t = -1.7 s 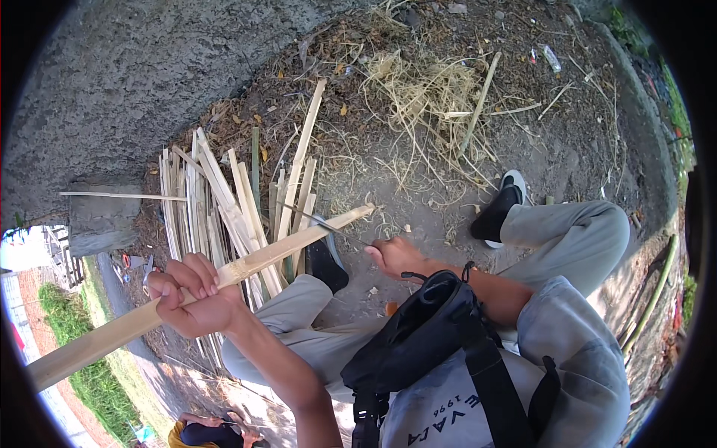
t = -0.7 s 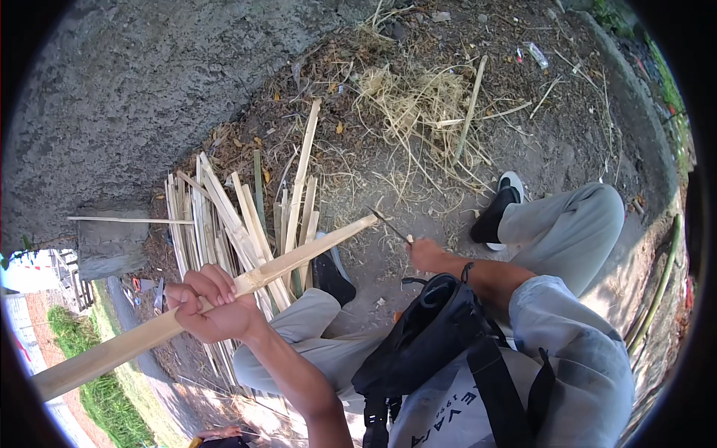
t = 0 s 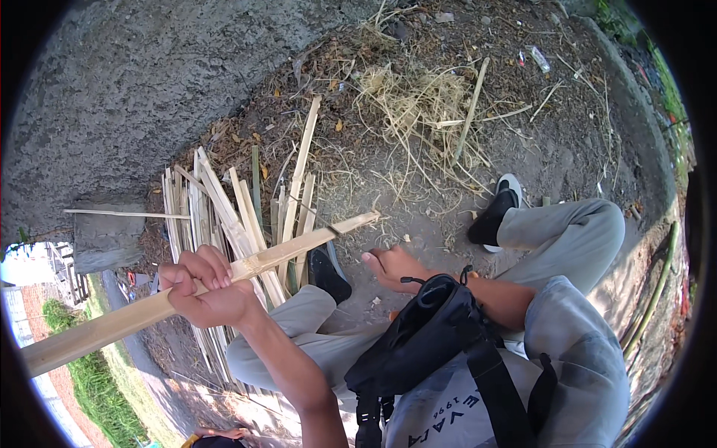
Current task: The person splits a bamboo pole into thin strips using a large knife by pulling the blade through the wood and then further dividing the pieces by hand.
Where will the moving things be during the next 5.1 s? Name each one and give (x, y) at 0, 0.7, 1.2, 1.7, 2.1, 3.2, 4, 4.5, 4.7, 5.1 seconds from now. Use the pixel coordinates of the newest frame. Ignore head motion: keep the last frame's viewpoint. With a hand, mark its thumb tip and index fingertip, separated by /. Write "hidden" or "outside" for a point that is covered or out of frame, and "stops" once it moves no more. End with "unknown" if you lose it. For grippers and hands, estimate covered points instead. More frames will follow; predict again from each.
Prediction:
long pale bamboo strip: (237, 270) (236, 283) (220, 291) (236, 278) (233, 274) (228, 292) (216, 312) (214, 312) (212, 298) (224, 289)
large knife with wooden handle: (342, 235) (403, 220) (421, 194) (415, 226) (421, 217) (418, 210) (412, 218) (415, 219) (396, 193) (398, 223)
left hand: (177, 269)/(190, 283) (179, 293)/(189, 300) (148, 332)/(164, 340) (181, 291)/(189, 299) (183, 286)/(190, 294) (187, 313)/(193, 317) (220, 306)/(220, 308) (184, 304)/(198, 313) (162, 292)/(192, 304) (163, 294)/(184, 310)
right hand: (371, 248)/(381, 254) (405, 229)/(414, 241) (419, 205)/(427, 212) (418, 231)/(426, 243) (428, 212)/(428, 227) (425, 212)/(433, 227) (419, 220)/(427, 235) (422, 218)/(433, 228) (407, 214)/(413, 209) (406, 233)/(411, 232)

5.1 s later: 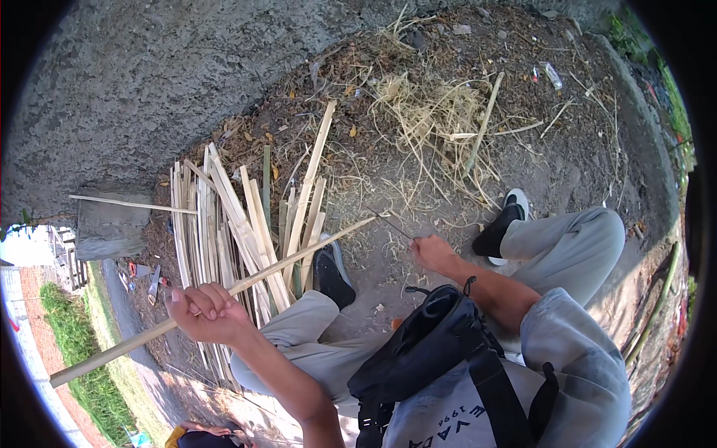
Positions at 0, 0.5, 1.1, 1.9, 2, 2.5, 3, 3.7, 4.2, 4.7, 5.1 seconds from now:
long pale bamboo strip: (232, 291) (239, 288) (242, 307) (232, 306) (232, 302) stops
large knife with wooden handle: (403, 233) (379, 234) (386, 238) (405, 237) (393, 235) (397, 235) (407, 237) (398, 231) (395, 239) (409, 238) (404, 223)
left hand: (169, 293)/(190, 310) (176, 293)/(188, 311) (187, 320)/(199, 338) (178, 307)/(191, 322) (178, 307)/(191, 324) (177, 308)/(193, 322) (174, 306)/(192, 319) (173, 303)/(195, 321) (173, 306)/(192, 321) (175, 307)/(194, 324) (154, 345)/(176, 359)

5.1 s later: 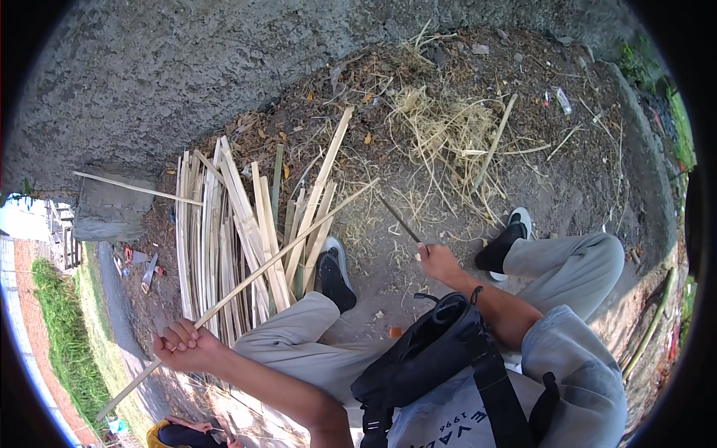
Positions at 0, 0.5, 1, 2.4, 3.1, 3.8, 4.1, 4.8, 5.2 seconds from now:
large knife with wooden handle: (410, 232) (442, 227) (445, 226) (463, 224) (445, 215) (444, 218) (443, 221) (443, 221) (409, 213)
right hand: (420, 242)/(428, 254) (448, 237)/(460, 242) (451, 231)/(462, 235) (459, 229)/(471, 231) (446, 226)/(455, 228) (445, 230)/(454, 229) (445, 231)/(453, 231) (444, 232)/(454, 233) (425, 223)/(427, 234)

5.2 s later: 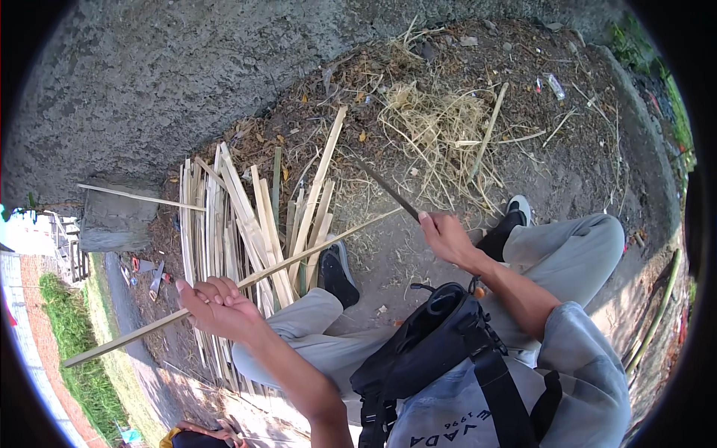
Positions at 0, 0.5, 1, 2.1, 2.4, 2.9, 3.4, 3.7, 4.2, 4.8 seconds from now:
long pale bamboo strip: (243, 282) (284, 255) (273, 262) (275, 275) (277, 272) (272, 273) (273, 274) (256, 273) (272, 277) (280, 279)
large knife with wooden handle: (406, 205) (414, 230) (355, 237) (375, 229) (410, 234) (393, 234) (383, 235) (384, 222) (403, 223) (393, 220)
left hand: (176, 283)/(202, 298) (196, 241)/(234, 264) (190, 254)/(223, 274) (205, 269)/(221, 275) (200, 262)/(230, 284) (198, 266)/(231, 293) (199, 271)/(236, 297) (206, 255)/(240, 282) (233, 256)/(251, 282) (241, 267)/(255, 291)
right hand: (422, 214)/(424, 225) (421, 241)/(428, 252) (382, 250)/(392, 262) (392, 243)/(401, 253) (409, 242)/(417, 248) (404, 249)/(416, 255) (399, 247)/(409, 255) (397, 239)/(406, 251) (408, 235)/(418, 246) (406, 231)/(417, 255)

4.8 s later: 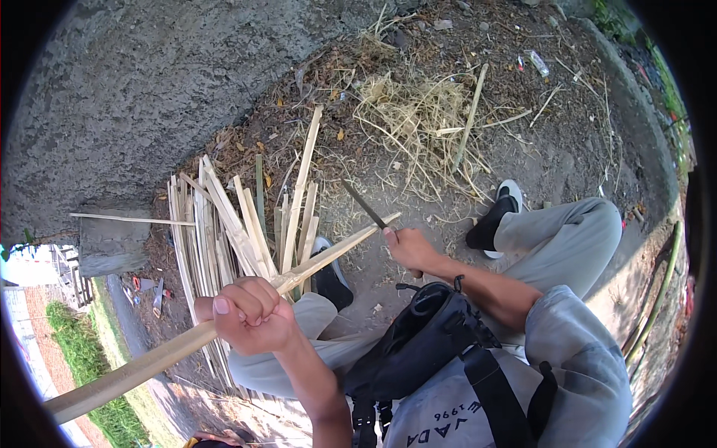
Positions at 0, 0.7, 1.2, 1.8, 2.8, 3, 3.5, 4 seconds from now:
long pale bamboo strip: (252, 302) (246, 300) (248, 296) (245, 290) (249, 296) (243, 294) (242, 288) (232, 281)
large knife with wooden handle: (378, 220) (337, 230) (342, 230) (375, 223) (379, 224) (344, 233) (335, 233) (327, 235)
left hand: (212, 296)/(231, 316) (205, 297)/(222, 316) (204, 294)/(220, 312) (204, 284)/(217, 304) (211, 286)/(225, 305) (206, 285)/(220, 304) (202, 278)/(218, 298) (196, 258)/(209, 284)
right hand: (391, 230)/(405, 253) (367, 240)/(379, 264) (367, 236)/(373, 263) (379, 229)/(381, 250) (379, 227)/(382, 247) (364, 240)/(378, 262) (354, 246)/(369, 271) (349, 252)/(367, 276)

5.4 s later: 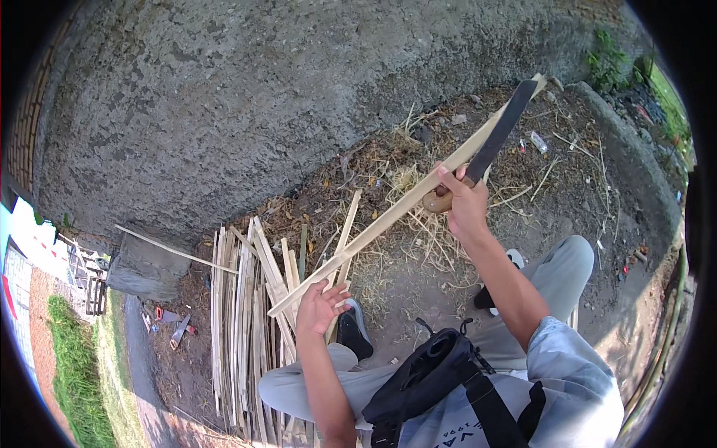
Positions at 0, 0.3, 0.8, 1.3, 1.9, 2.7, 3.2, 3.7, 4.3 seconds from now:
long pale bamboo strip: (410, 200) (428, 118) (278, 174) (291, 217) (300, 233) (317, 252) (306, 257) (325, 265) (326, 265)
large knife with wooden handle: (490, 149) (474, 92) (339, 134) (351, 239) (378, 262) (406, 281) (362, 274) (364, 268) (399, 273)
left hand: (316, 281)/(323, 274) (265, 238)/(280, 241) (207, 81)/(248, 93) (229, 159)/(260, 184) (219, 183)/(250, 213) (212, 207)/(245, 236) (207, 225)/(235, 255) (218, 245)/(246, 273) (230, 236)/(246, 269)
right hand: (442, 167)/(458, 174) (423, 120)/(450, 123) (326, 197)/(353, 188) (376, 253)/(384, 275) (388, 273)/(396, 284) (407, 283)/(415, 295) (382, 282)/(395, 293) (389, 280)/(399, 293) (407, 281)/(419, 292)

